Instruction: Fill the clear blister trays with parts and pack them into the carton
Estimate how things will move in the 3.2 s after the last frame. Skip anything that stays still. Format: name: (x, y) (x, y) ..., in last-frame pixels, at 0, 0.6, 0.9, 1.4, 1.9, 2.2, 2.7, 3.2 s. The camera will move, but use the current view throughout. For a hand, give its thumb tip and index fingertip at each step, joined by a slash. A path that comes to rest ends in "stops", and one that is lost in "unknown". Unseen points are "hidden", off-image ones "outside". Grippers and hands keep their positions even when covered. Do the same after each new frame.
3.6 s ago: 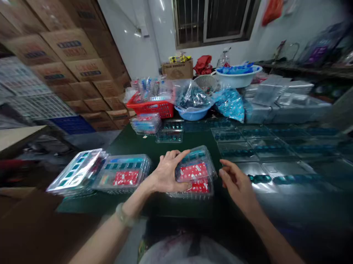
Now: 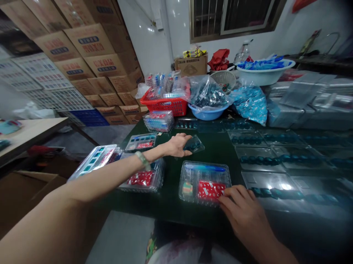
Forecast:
clear blister lid with teal parts: (190, 145) (191, 147) (191, 149) (192, 148) (195, 143) (203, 134) (213, 187) (206, 180)
left hand: (193, 159)/(194, 139) (186, 159)/(191, 136) (185, 146)/(188, 135) (183, 162)/(187, 143) (182, 147)/(185, 140) (185, 134)/(188, 129) (194, 180)/(195, 183) (200, 179)/(199, 154)
right hand: (226, 200)/(219, 204) (230, 196)/(225, 190) (235, 165)/(230, 161) (208, 153)/(207, 156) (209, 147)/(208, 150) (223, 147)/(219, 146) (243, 183)/(237, 174) (226, 170)/(224, 166)

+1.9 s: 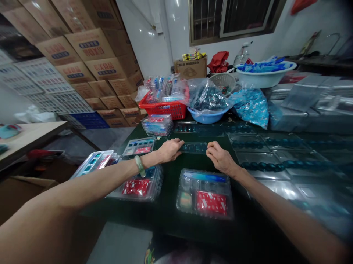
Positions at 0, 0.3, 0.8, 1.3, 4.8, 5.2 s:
clear blister lid with teal parts: (194, 148) (202, 141) (213, 202) (206, 190) (142, 144) (142, 144)
clear blister lid with teal parts: (185, 128) (185, 128) (185, 128) (185, 128) hidden (191, 153)
left hand: (181, 153)/(184, 144) (183, 140)/(187, 135) (192, 192)/(194, 195) (199, 189)/(198, 161) unknown
right hand: (209, 153)/(208, 156) (224, 155)/(219, 153) (245, 196)/(239, 186) (227, 178)/(225, 173) (218, 217)/(209, 211) (219, 217)/(210, 211)

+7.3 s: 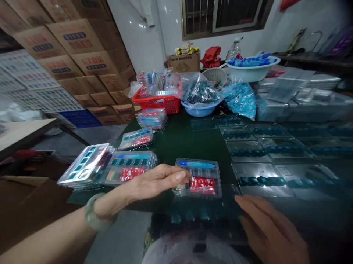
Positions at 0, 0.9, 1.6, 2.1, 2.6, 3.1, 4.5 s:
clear blister tray with red card and blue pen: (197, 177) (197, 177) (197, 177) (197, 177) (199, 166) (137, 135) (135, 136)
clear blister tray with red card and blue pen: hidden hidden hidden hidden (196, 183) (196, 183) (199, 166)
clear blister lid with teal parts: (200, 211) (198, 180) (198, 173) (199, 171) (199, 160) (137, 133) (135, 134)
left hand: (185, 176)/(192, 183) (185, 160)/(185, 157) (207, 205)/(203, 160) (203, 201)/(204, 160) (201, 190)/(200, 150) (143, 141)/(141, 121) (192, 187)/(203, 154)
right hand: (243, 217)/(235, 202) (217, 173)/(217, 166) (215, 170)/(217, 161) (214, 170)/(217, 162) (226, 174)/(225, 165) (219, 182)/(217, 172) (229, 168)/(227, 152)

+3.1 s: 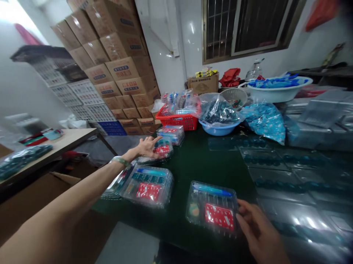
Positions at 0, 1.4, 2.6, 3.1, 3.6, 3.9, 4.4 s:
clear blister tray with red card and blue pen: (213, 208) (217, 192) (236, 187) (224, 178) (215, 167) stops
clear blister lid with teal parts: (222, 142) (222, 142) (221, 156) (205, 149) (203, 146) (202, 144) (216, 151)
left hand: (162, 156)/(162, 137) (209, 218)/(222, 180) (215, 171)/(217, 152) (198, 161)/(198, 151) unknown
right hand: (241, 218)/(238, 204) (254, 203)/(251, 183) (268, 202)/(262, 189) (250, 187)/(244, 178) (240, 172)/(229, 167) (235, 163)/(228, 156) (235, 157)/(232, 148)

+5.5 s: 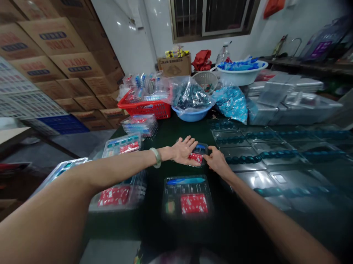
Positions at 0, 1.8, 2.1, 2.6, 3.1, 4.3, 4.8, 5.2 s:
clear blister tray with red card and blue pen: (192, 155) (123, 144) stops
clear blister tray with red card and blue pen: (140, 121) (142, 123) (140, 117) (175, 124) (196, 153) stops
clear blister lid with teal parts: (194, 151) (123, 141) stops
clear blister lid with teal parts: (258, 191) (258, 191) (258, 191) (258, 191) (271, 204) (278, 216) (284, 220) (304, 245)
left hand: (199, 162)/(198, 140) (149, 126)/(145, 125) (148, 123)/(143, 123) (187, 139)/(184, 137) (215, 178)/(213, 171) (255, 212)/(249, 208) (259, 223)/(266, 217) (255, 227)/(253, 205)

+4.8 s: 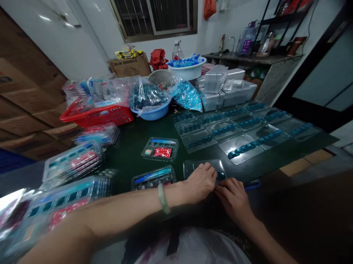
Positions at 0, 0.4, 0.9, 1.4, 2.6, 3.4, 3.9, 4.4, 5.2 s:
clear blister lid with teal parts: (205, 174) (206, 180) (204, 180) (207, 185) (160, 140) (161, 150) (159, 149) (157, 147) (157, 147)
left hand: (209, 186)/(214, 180) (200, 189)/(200, 174) (189, 198)/(185, 195) (185, 198)/(183, 200) unknown
right hand: (218, 189)/(215, 189) (222, 201)/(218, 195) (224, 193)/(218, 177) (226, 198)/(222, 183) (170, 141)/(173, 136) (171, 145)/(173, 141) (174, 156)/(172, 150) (186, 191)/(180, 183) (203, 150)/(202, 153)

